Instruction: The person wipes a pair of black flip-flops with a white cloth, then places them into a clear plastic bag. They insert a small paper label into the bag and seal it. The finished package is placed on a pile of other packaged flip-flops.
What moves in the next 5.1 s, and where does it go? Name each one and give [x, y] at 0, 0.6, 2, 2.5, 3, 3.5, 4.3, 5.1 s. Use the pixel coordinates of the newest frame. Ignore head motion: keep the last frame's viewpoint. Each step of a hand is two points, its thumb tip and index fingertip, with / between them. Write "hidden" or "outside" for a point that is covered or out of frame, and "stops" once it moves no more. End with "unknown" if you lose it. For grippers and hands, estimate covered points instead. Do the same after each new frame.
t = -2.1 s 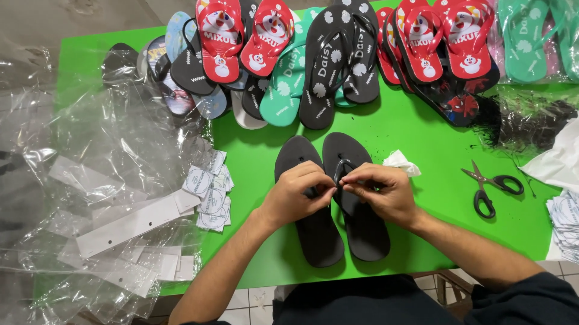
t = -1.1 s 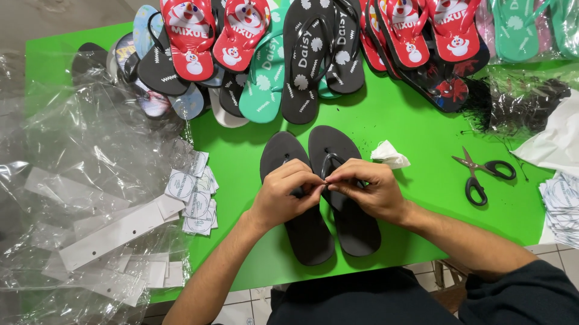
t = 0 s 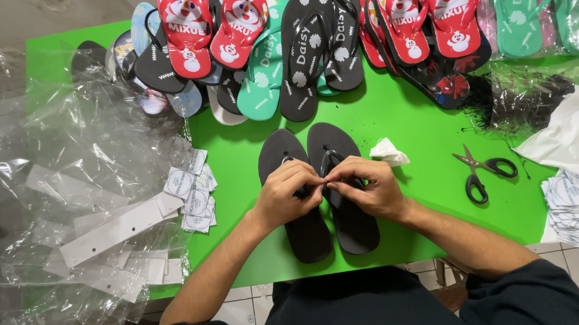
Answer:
pair of plain black flip-flops: [319, 192] [320, 192] [322, 191] [324, 192] [322, 194] [291, 202] [268, 194] [285, 197]
small crumpled white cloth: [389, 153] [389, 153] [389, 153] [389, 153] [400, 158] [355, 203] hidden [385, 157]
left hand: [320, 180]/[320, 184] [322, 178]/[324, 179] [327, 181]/[324, 186] [309, 182]/[318, 171] [303, 189]/[326, 183] [266, 173]/[264, 182] [244, 166]/[236, 172] [263, 169]/[254, 176]
right hand: [330, 183]/[329, 181] [331, 181]/[330, 181] [330, 182]/[330, 181] [348, 163]/[341, 162] [405, 165]/[388, 154] [353, 199]/[344, 201] [349, 159]/[333, 143] [380, 162]/[370, 138]

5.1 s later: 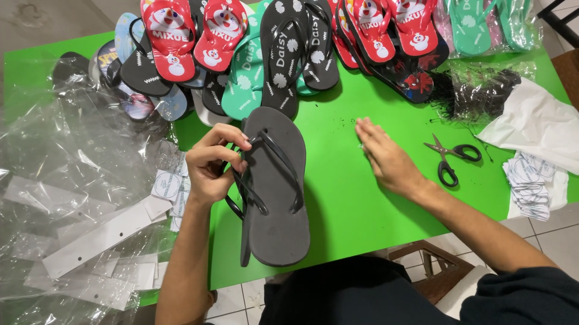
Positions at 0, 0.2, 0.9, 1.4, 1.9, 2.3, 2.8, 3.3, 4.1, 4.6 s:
pair of plain black flip-flops: [272, 186] [276, 190] [274, 187] [273, 185] [272, 187] [271, 186] [272, 182] [295, 184] [301, 188] [306, 190]
small crumpled white cloth: [364, 147] [360, 142] [348, 123] [314, 180] hidden hidden hidden hidden [390, 120] [402, 115]
left hand: [250, 160]/[242, 168] [254, 164]/[246, 173] [250, 162]/[240, 172] [249, 160]/[240, 169] [250, 163]/[240, 171] [249, 161]/[241, 171] [247, 158]/[241, 167] [273, 176]/[286, 183] [293, 177]/[310, 175] [290, 170]/[307, 157]
right hand: [360, 153]/[348, 130] [352, 152]/[331, 135] [345, 124]/[340, 102] [311, 189]/[299, 158] [306, 157]/[289, 136] [353, 121]/[342, 101] [323, 182]/[307, 162] [368, 148]/[351, 138] [367, 117]/[369, 105] [383, 126]/[395, 130]

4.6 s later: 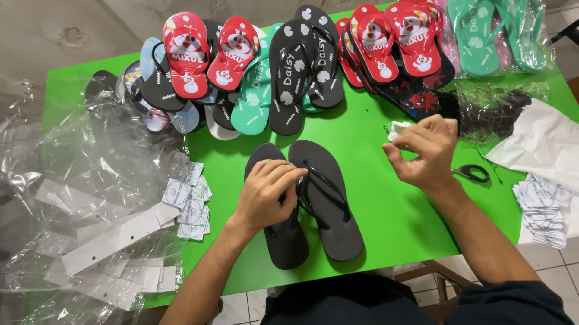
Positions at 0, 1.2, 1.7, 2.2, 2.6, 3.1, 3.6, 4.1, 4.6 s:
pair of plain black flip-flops: [304, 203] [314, 204] [318, 203] [319, 203] [319, 203] [319, 204] [324, 205] [335, 204] [343, 203]
clear plastic bag: hidden hidden [33, 173] [33, 173] [28, 174] [24, 157] [192, 79] [232, 102] [232, 102]
left hand: [290, 183]/[307, 171] [282, 163]/[297, 163] [207, 207]/[195, 181] [151, 240]/[143, 221] [104, 233]/[94, 227] [48, 206]/[42, 203] [269, 106]/[262, 103] [285, 155]/[281, 147] [253, 192]/[254, 180]
right hand: [382, 145]/[396, 149] [327, 238]/[307, 212] [328, 228]/[325, 210] [328, 224]/[319, 210] [331, 224]/[311, 207] [333, 223]/[312, 208] [331, 223]/[315, 205] [337, 223]/[335, 211] [341, 213]/[349, 210]

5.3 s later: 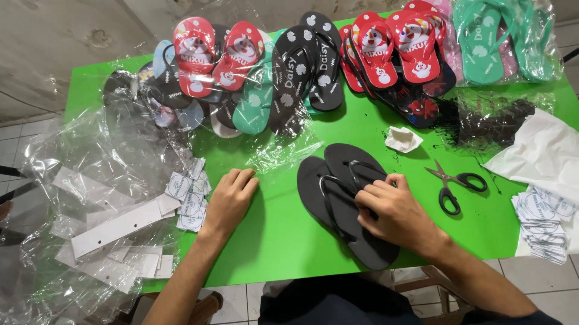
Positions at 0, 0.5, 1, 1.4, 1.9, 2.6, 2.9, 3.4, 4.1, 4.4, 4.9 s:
pair of plain black flip-flops: [351, 203] [406, 229] [447, 235] [381, 249] [367, 249] [350, 225] [333, 216] [318, 206] [298, 169] [296, 174] [315, 181]
clear plastic bag: [233, 95] [274, 114] [296, 124] [298, 122] [305, 127] [323, 130] [320, 138] [315, 159] [305, 174] [303, 183] [312, 193]
left hand: [249, 180]/[254, 184] [280, 186]/[283, 182] [293, 187]/[300, 169] [277, 179]/[304, 164] [271, 180]/[305, 165] [298, 201]/[332, 185] [301, 203]/[328, 195] [316, 224]/[339, 217] [337, 262]/[358, 259] [333, 271]/[352, 273] [335, 277]/[347, 275]
right hand: [361, 208]/[366, 210] [425, 231]/[432, 236] [489, 248]/[497, 265] [409, 280]/[418, 283] [378, 252]/[385, 262] [360, 226]/[364, 228] [347, 216]/[346, 218] [335, 212]/[333, 209] [317, 186]/[311, 185] [315, 181]/[306, 180] [309, 197]/[307, 178]

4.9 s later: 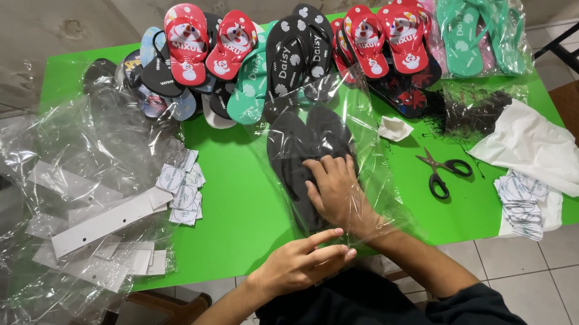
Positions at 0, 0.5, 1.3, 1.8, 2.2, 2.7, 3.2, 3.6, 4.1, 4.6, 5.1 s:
clear plastic bag: [326, 165] [325, 179] [332, 180] [329, 173] [330, 174] [329, 178] [326, 181] [322, 177] [319, 176] stops
left hand: [339, 258]/[352, 253] [324, 251]/[341, 249] [283, 206]/[274, 194] [280, 199]/[270, 186] [278, 201]/[269, 189] [277, 200]/[270, 197] [266, 198]/[260, 196] [264, 198]/[252, 187] [277, 242]/[259, 223] [268, 251]/[254, 235] [269, 275]/[271, 262]
right hand: [308, 183]/[306, 164] [328, 202]/[314, 162] [349, 223]/[337, 182] [344, 212]/[333, 184] [313, 240]/[297, 210] [301, 234]/[310, 190] [300, 229]/[305, 186] [299, 237]/[300, 199] [337, 243]/[335, 208] [389, 273]/[375, 259] [404, 242]/[386, 233]

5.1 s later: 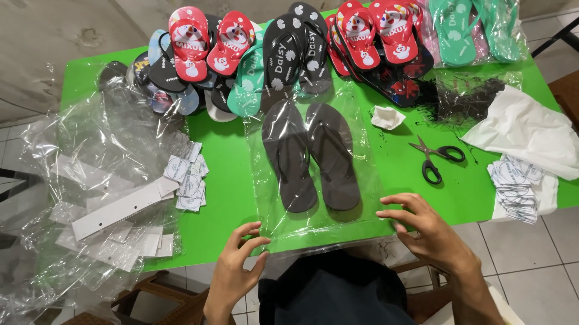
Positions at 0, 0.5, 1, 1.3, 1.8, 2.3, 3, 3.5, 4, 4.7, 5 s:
left hand: [267, 255]/[269, 243] [269, 244]/[271, 238] [263, 234]/[262, 230] [263, 242]/[260, 230] [267, 249]/[265, 244] [271, 252]/[264, 244] [269, 244]/[262, 246] [268, 239]/[263, 248] [277, 248]/[272, 249] [324, 248]/[319, 226] [294, 246]/[292, 230]
right hand: [397, 224]/[378, 214] [385, 230]/[381, 220] [384, 223]/[382, 218] [384, 219]/[383, 212] [391, 229]/[387, 221] [393, 227]/[388, 218] [392, 214]/[399, 221] [388, 212]/[402, 221] [387, 217]/[398, 221] [364, 223]/[366, 210] [373, 220]/[371, 209]

